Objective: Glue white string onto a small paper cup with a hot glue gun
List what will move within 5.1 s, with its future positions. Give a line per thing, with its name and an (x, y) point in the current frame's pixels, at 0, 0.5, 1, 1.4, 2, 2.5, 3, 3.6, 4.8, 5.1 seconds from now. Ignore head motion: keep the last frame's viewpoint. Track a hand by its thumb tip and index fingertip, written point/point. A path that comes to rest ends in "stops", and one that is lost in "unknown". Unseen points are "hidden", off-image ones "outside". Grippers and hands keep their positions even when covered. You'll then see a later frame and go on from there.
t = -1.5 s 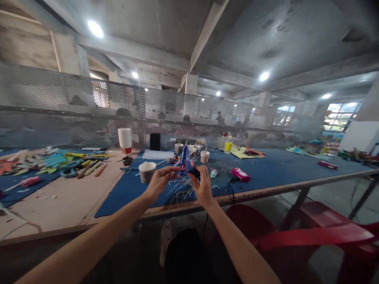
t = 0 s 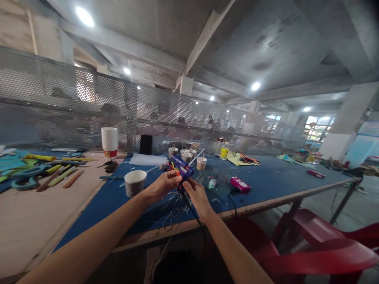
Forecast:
long translucent glue stick: (195, 159) (202, 159) (233, 156) (225, 197) (232, 202) (233, 206) (229, 207) (227, 203) stops
left hand: (183, 178)/(186, 175) (183, 186)/(188, 183) (182, 183)/(186, 180) (180, 178)/(180, 176) (181, 180)/(181, 177) stops
right hand: (185, 182)/(181, 181) (201, 160)/(197, 161) (232, 147)/(230, 140) (215, 189)/(210, 184) (213, 191)/(209, 185) (210, 189)/(208, 187) (205, 185)/(205, 189) (199, 181)/(201, 183) (201, 182)/(201, 184) (200, 180)/(199, 187)

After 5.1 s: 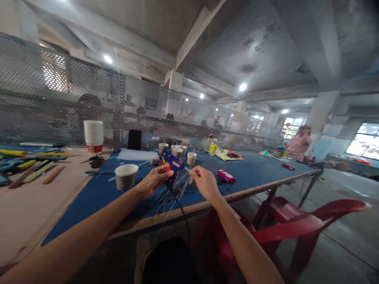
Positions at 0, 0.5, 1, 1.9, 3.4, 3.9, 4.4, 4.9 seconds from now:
blue hot glue gun: (174, 165) (173, 165) (170, 162) (173, 157) (169, 153) (163, 150) (163, 154) (164, 156)
long translucent glue stick: (212, 191) (208, 187) (201, 183) (207, 174) (197, 162) (192, 156) (197, 158) (201, 162)
small string-wrapped paper cup: (127, 177) (127, 177) (127, 177) (127, 177) (82, 133) (142, 161) (139, 163) (139, 164)
left hand: (175, 173)/(175, 171) (175, 173)/(175, 171) (174, 170)/(174, 169) (145, 183)/(144, 173) (81, 139)/(90, 132) (138, 161)/(146, 160) (135, 162)/(144, 161) (134, 162)/(144, 162)
right hand: (191, 171)/(190, 177) (189, 170)/(188, 177) (187, 172)/(189, 172) (172, 157)/(171, 161) (167, 158)/(165, 159) (162, 154)/(161, 160) (161, 159)/(159, 161) (161, 161)/(161, 163)

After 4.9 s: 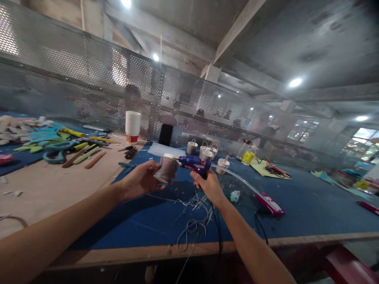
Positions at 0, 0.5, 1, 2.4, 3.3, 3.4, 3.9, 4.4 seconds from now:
blue hot glue gun: (196, 164) (196, 166) (196, 167) (194, 173) stops
long translucent glue stick: (246, 185) (254, 192) (259, 200) (252, 216) (255, 221) stops
right hand: (192, 171)/(191, 171) (192, 173)/(192, 170) (193, 174)/(192, 170) (189, 180)/(190, 180) stops

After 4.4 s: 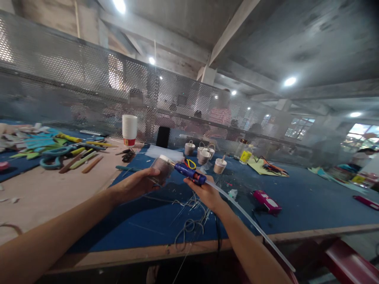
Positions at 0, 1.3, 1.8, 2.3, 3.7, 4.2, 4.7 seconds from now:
long translucent glue stick: (250, 217) (245, 223) (241, 225) (241, 226) (242, 226) (243, 227) (246, 227)
left hand: (159, 171)/(166, 171) (164, 167)/(169, 170) (166, 168)/(166, 167) (166, 168)/(165, 168) (166, 167)/(165, 169) stops

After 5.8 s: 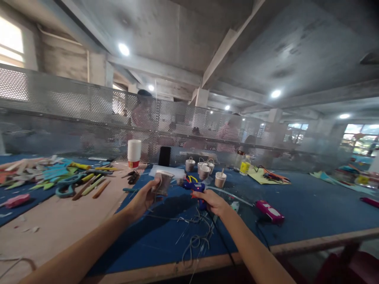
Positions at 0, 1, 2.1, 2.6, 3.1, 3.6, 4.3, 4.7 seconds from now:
blue hot glue gun: (197, 189) (196, 196) hidden (191, 198) stops
long translucent glue stick: (230, 195) (222, 190) stops
small string-wrapped paper cup: (162, 183) (161, 182) (173, 179) (174, 182) stops
left hand: (160, 180)/(166, 182) (160, 180)/(163, 181) (177, 181)/(173, 176) (175, 181)/(177, 177) stops
right hand: (192, 193)/(194, 195) (193, 201)/(204, 205) (177, 183)/(181, 183) (185, 178)/(187, 178) stops

